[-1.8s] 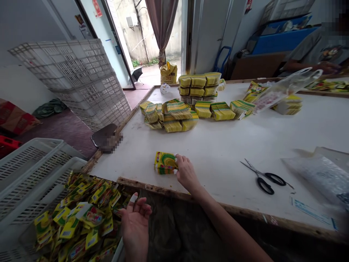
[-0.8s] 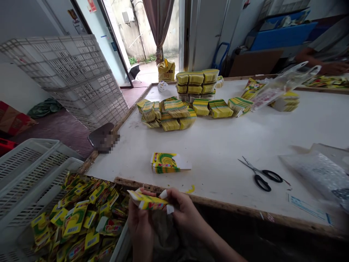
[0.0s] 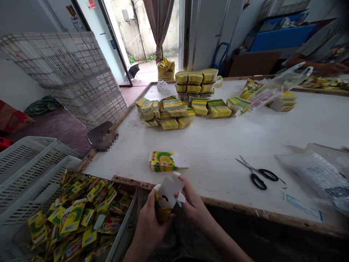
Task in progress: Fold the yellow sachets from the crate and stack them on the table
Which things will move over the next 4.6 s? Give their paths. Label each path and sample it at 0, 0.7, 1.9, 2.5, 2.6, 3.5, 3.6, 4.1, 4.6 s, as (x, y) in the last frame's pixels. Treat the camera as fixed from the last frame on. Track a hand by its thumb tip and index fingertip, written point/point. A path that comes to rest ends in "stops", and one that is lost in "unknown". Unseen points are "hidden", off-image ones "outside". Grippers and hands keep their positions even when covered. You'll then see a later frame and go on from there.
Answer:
yellow and green sachet box: (167, 159) (167, 159) (167, 159) (163, 159) (162, 159) (144, 198) (149, 193) (160, 196) (170, 211)
left hand: (170, 211)/(158, 188) (172, 212)/(165, 190) (163, 207)/(156, 190) (99, 218)/(122, 200) (111, 209)/(127, 198) (131, 209)/(141, 194) (146, 201)/(145, 195) (170, 218)/(159, 185) (175, 221)/(169, 201)
right hand: (174, 192)/(172, 176) (166, 212)/(159, 186) (173, 205)/(164, 197) (176, 167)/(169, 157) (176, 167)/(169, 157) (152, 215)/(154, 202) (162, 200)/(161, 198) (163, 210)/(154, 202) (164, 200)/(156, 190)

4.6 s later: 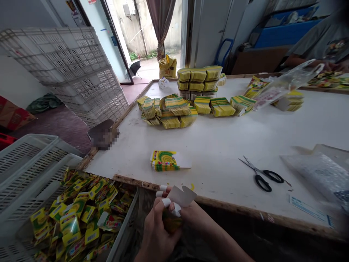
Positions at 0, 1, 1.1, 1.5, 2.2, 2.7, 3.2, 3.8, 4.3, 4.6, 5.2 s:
yellow and green sachet box: (173, 213) (162, 204) (163, 203) (154, 202) hidden hidden hidden hidden hidden hidden hidden
yellow and green sachet box: (168, 159) (168, 159) (168, 159) (168, 159) (163, 161) (139, 205) (145, 209) (159, 196) (165, 229) (173, 219) (177, 216)
left hand: (177, 223)/(171, 202) (169, 212)/(164, 190) (169, 213)/(166, 190) (157, 210)/(145, 191) (137, 201)/(148, 192) (125, 205)/(140, 189) unknown
right hand: (167, 202)/(158, 191) (170, 212)/(162, 204) (175, 209)/(166, 209) (165, 210)/(162, 179) (179, 169)/(172, 155) (158, 228)/(152, 203) (157, 227)/(158, 209) (170, 209)/(170, 201) (177, 217)/(169, 226) (183, 214)/(187, 185) (174, 214)/(167, 193)

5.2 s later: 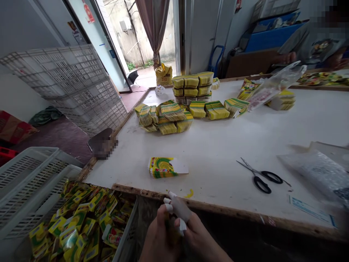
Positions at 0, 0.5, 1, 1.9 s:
yellow and green sachet box: (173, 224) (167, 221) (167, 228) (160, 213)
left hand: (181, 232)/(171, 207) (171, 227)/(164, 204) (169, 237)/(168, 211) (162, 225)/(162, 201)
right hand: (171, 222)/(164, 201) (176, 223)/(165, 198) (179, 227)/(174, 233) (165, 226)/(166, 213)

